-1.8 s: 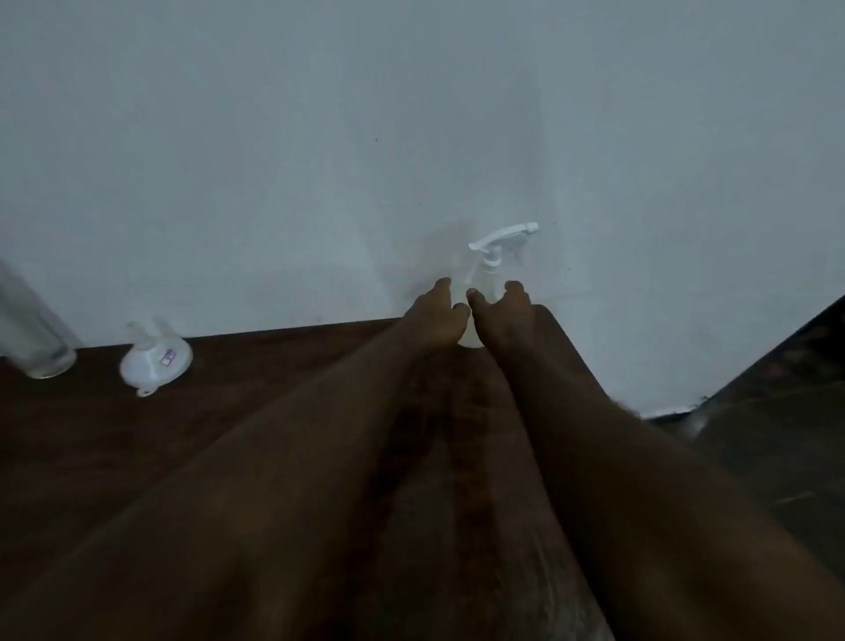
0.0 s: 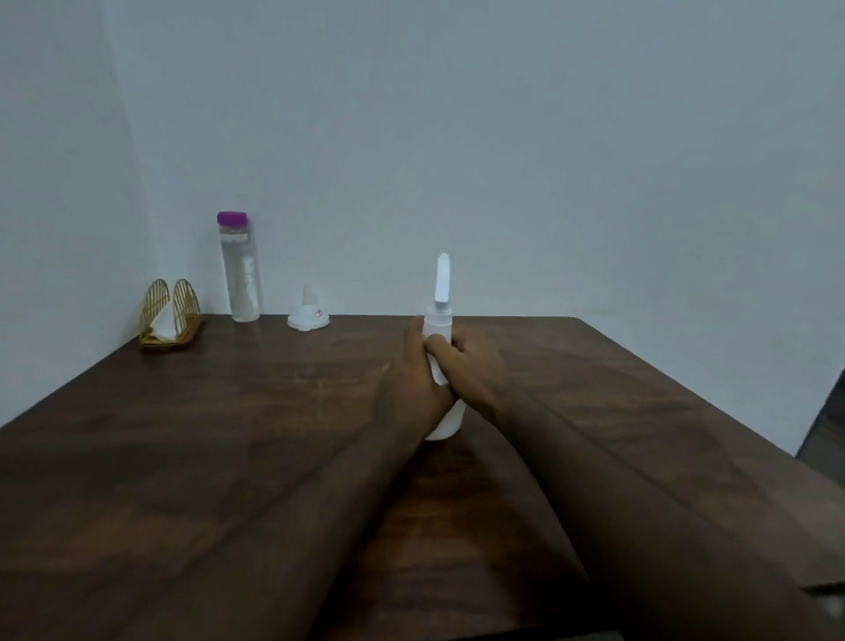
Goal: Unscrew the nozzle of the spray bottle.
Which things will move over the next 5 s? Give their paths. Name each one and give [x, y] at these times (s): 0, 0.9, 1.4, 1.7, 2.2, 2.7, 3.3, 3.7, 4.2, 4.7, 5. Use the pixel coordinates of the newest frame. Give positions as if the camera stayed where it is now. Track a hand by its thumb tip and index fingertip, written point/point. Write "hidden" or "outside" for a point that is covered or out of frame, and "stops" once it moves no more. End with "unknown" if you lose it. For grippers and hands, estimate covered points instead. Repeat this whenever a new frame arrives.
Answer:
translucent white spray bottle: [442, 383] [447, 370] [436, 377] [436, 380] [433, 379] [427, 382] stops
white trigger nozzle with tube: [442, 282] [459, 274] [436, 284] [436, 283] [429, 283] [424, 284] [425, 283] [426, 283] stops
left hand: [447, 373]/[419, 326] [476, 399]/[428, 341] [458, 363]/[394, 305] [458, 346]/[415, 303] [454, 350]/[395, 293] [449, 344]/[396, 295] [444, 341]/[402, 293] [451, 346]/[399, 294] [452, 353]/[398, 293] [450, 346]/[406, 302] [448, 336]/[398, 300]
right hand: [425, 334]/[428, 359] [453, 308]/[454, 312] [422, 318]/[438, 313] [426, 316]/[433, 315] [425, 319]/[418, 318] [416, 320]/[413, 316] [411, 324]/[420, 311] [415, 316]/[449, 292] [468, 297]/[461, 312] [406, 322]/[432, 307] [425, 318]/[447, 284]

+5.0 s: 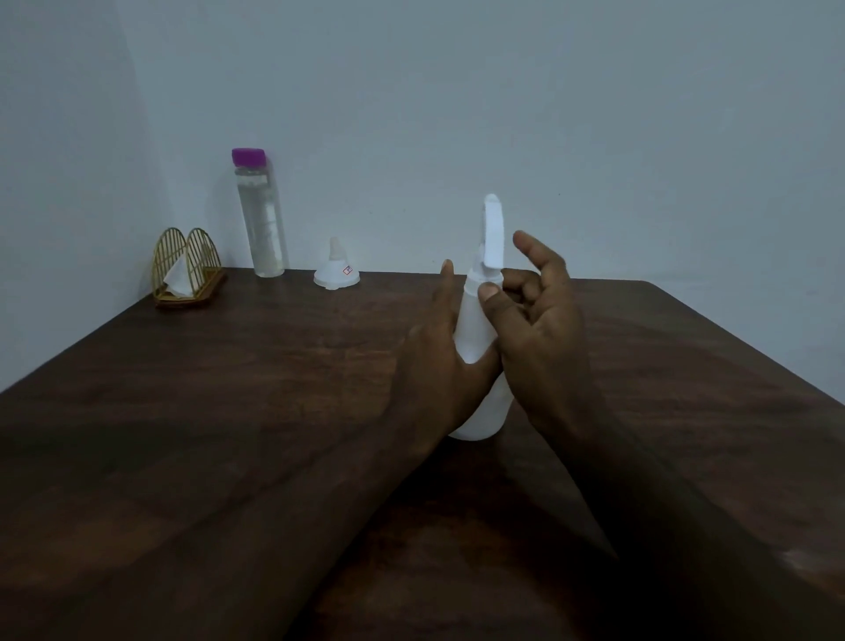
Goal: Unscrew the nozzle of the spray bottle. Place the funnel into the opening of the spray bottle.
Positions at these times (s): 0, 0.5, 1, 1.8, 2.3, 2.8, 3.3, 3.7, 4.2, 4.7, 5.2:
translucent white spray bottle: [477, 363] [476, 363] [476, 363] [479, 363] [479, 363] [480, 363] [488, 359] [460, 347] [409, 305] stops
white trigger nozzle with tube: [491, 238] [492, 237] [491, 234] [494, 233] [494, 229] [503, 230] [557, 219] [631, 224] [595, 272] [591, 275] [586, 283]
left hand: [513, 311]/[444, 259] [515, 323]/[448, 254] [509, 329]/[459, 275] [513, 331]/[474, 304] [513, 319]/[465, 277] [512, 324]/[466, 267] [518, 329]/[482, 285] [488, 319]/[458, 282] [429, 305]/[406, 266] [425, 307]/[404, 265] [418, 307]/[399, 267]
right hand: [481, 284]/[511, 240] [465, 282]/[510, 238] [468, 283]/[512, 240] [472, 277]/[526, 229] [492, 271]/[519, 226] [477, 263]/[502, 232] [532, 243]/[565, 213] [613, 222]/[678, 182] [604, 260]/[594, 248] [596, 268]/[581, 263] [590, 276]/[568, 276]

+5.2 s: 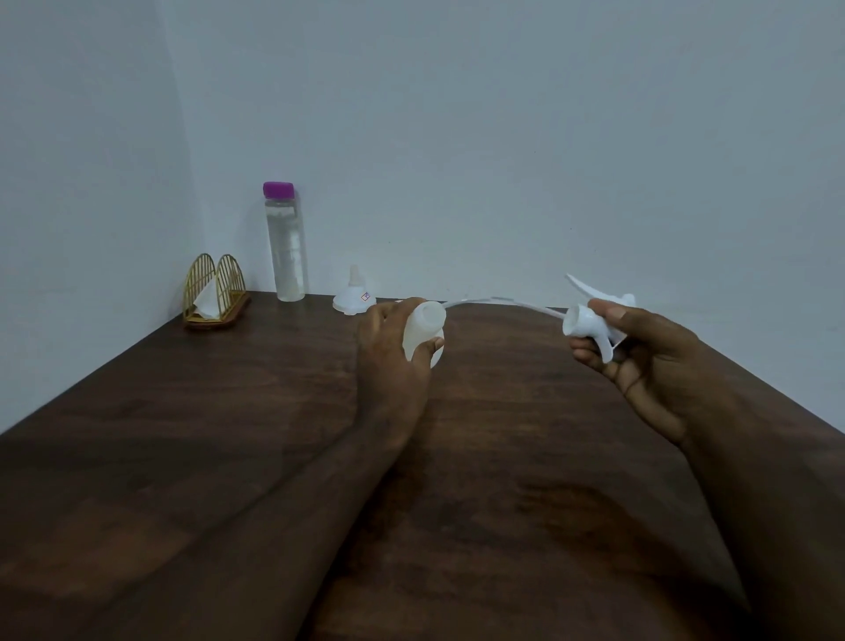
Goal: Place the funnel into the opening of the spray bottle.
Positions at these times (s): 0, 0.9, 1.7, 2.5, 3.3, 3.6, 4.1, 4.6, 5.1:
translucent white spray bottle: [422, 333] [421, 333] [422, 330] [422, 329] [420, 334] [415, 334] [414, 335] [419, 334] [457, 369]
white trigger nozzle with tube: [599, 320] [601, 326] [597, 335] [597, 332] [604, 338] [605, 337] [612, 338] [646, 339] [764, 318]
left hand: [437, 338]/[420, 300] [433, 340]/[417, 299] [434, 340]/[417, 305] [430, 343]/[417, 305] [429, 347]/[423, 304] [427, 348]/[423, 305] [426, 348]/[430, 310] [434, 340]/[425, 292] [478, 328]/[430, 281]
right hand: [603, 313]/[582, 312] [617, 320]/[593, 320] [619, 325]/[588, 317] [615, 332]/[592, 318] [622, 334]/[600, 322] [619, 335]/[597, 326] [623, 341]/[602, 329] [653, 325]/[639, 325] [737, 329]/[802, 291]

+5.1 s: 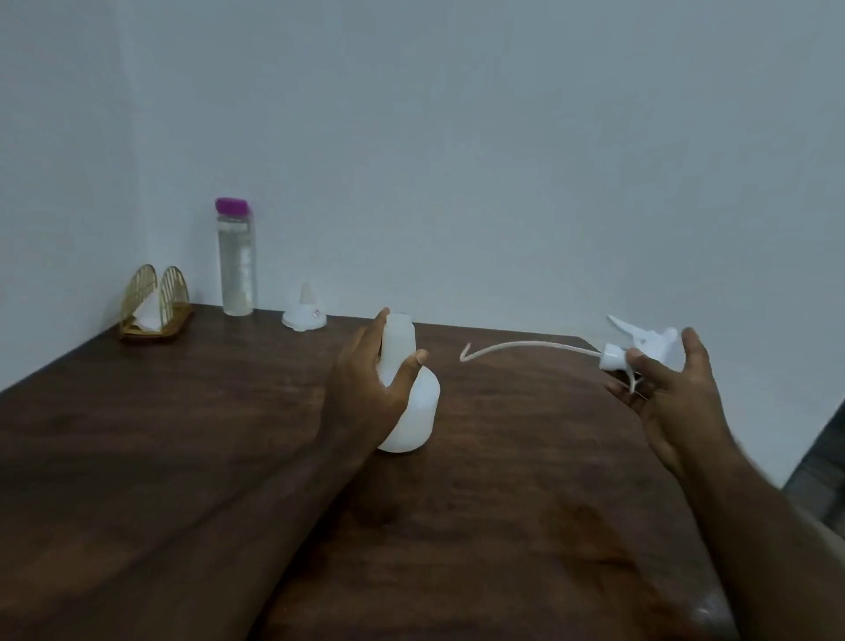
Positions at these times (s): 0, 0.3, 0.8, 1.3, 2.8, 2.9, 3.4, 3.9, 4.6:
translucent white spray bottle: [404, 387] [419, 404] [429, 403] [431, 402] [436, 387] [436, 387] [436, 387] [436, 387] [431, 406]
white trigger nozzle with tube: [647, 348] [613, 410] [597, 430] [592, 435] hidden hidden hidden [574, 446] [574, 446]
white plastic funnel: [304, 315] [304, 315] [304, 315] [304, 315] [298, 313] [298, 313] [269, 333] [327, 332] [479, 315]
left hand: [423, 351]/[382, 307] [440, 368]/[405, 325] [449, 376]/[422, 344] [450, 381]/[416, 343] [252, 353]/[236, 331] [251, 356]/[237, 333] [234, 361]/[225, 330] [279, 338]/[310, 338] [451, 394]/[421, 361]
right hand: [630, 356]/[677, 327] [606, 412]/[614, 419] [574, 444]/[596, 449] [567, 445]/[590, 443] [269, 325]/[310, 318] [266, 324]/[312, 318] [248, 348]/[288, 327] [288, 347]/[337, 324] [478, 293]/[485, 267]

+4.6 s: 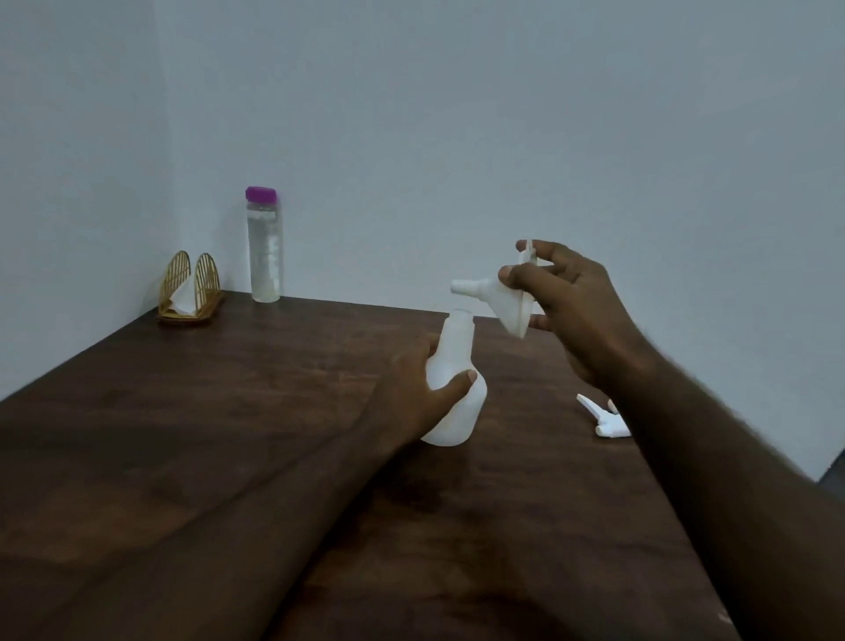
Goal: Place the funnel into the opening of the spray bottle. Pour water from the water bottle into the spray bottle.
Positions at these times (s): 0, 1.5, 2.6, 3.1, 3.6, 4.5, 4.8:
white plastic funnel: [504, 292] [454, 289] stops
left hand: [473, 372]/[443, 340] [465, 366]/[435, 342] [459, 364]/[429, 340] [445, 341]/[425, 325] [263, 340]/[237, 333] [247, 320]/[206, 300] [244, 322]/[208, 300]
right hand: [505, 269]/[511, 245] [450, 272]/[477, 236] [454, 279]/[485, 236] [455, 261]/[471, 247] [249, 347]/[269, 340] [228, 256]/[275, 249] [240, 255]/[273, 250]

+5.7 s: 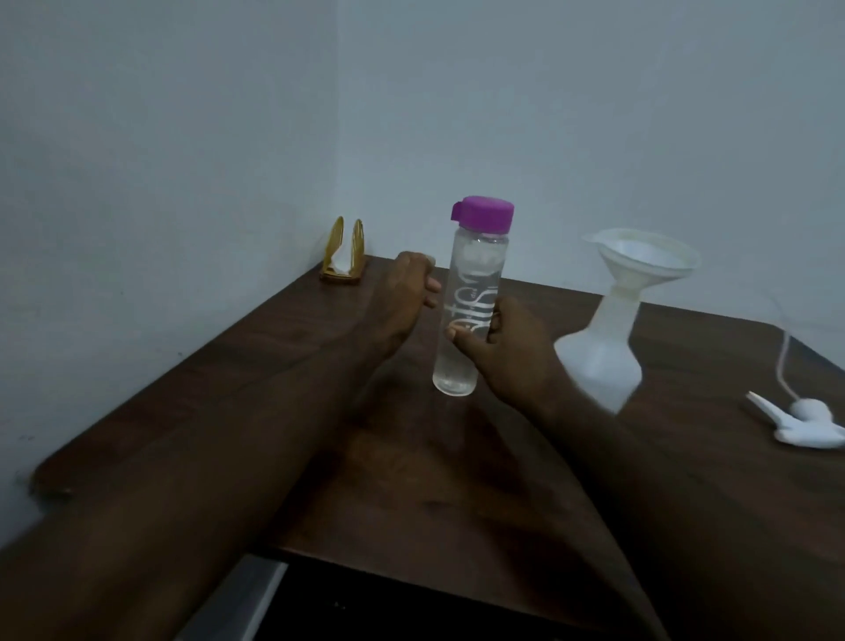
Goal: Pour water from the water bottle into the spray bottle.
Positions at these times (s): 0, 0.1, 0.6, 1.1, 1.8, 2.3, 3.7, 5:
clear water bottle: [469, 311] [497, 330] [556, 377] [548, 387] [543, 387] [540, 380] [538, 376] [542, 368]
purple bottle cap: [485, 214] [520, 225] [600, 254] [590, 257] [595, 262] [592, 254] [577, 246] [592, 234]
left hand: [427, 261]/[441, 271] [440, 226]/[454, 247] [605, 243]/[608, 230] [644, 222]/[621, 258] [629, 212]/[617, 259] [599, 192]/[594, 226] [529, 173]/[541, 202] [566, 242]/[566, 199]
right hand: [451, 326]/[469, 306] [475, 345]/[493, 318] [518, 374]/[532, 332] [500, 353]/[503, 338] [500, 340]/[505, 320] [495, 321]/[517, 299] [496, 326]/[514, 308] [499, 313]/[525, 285]

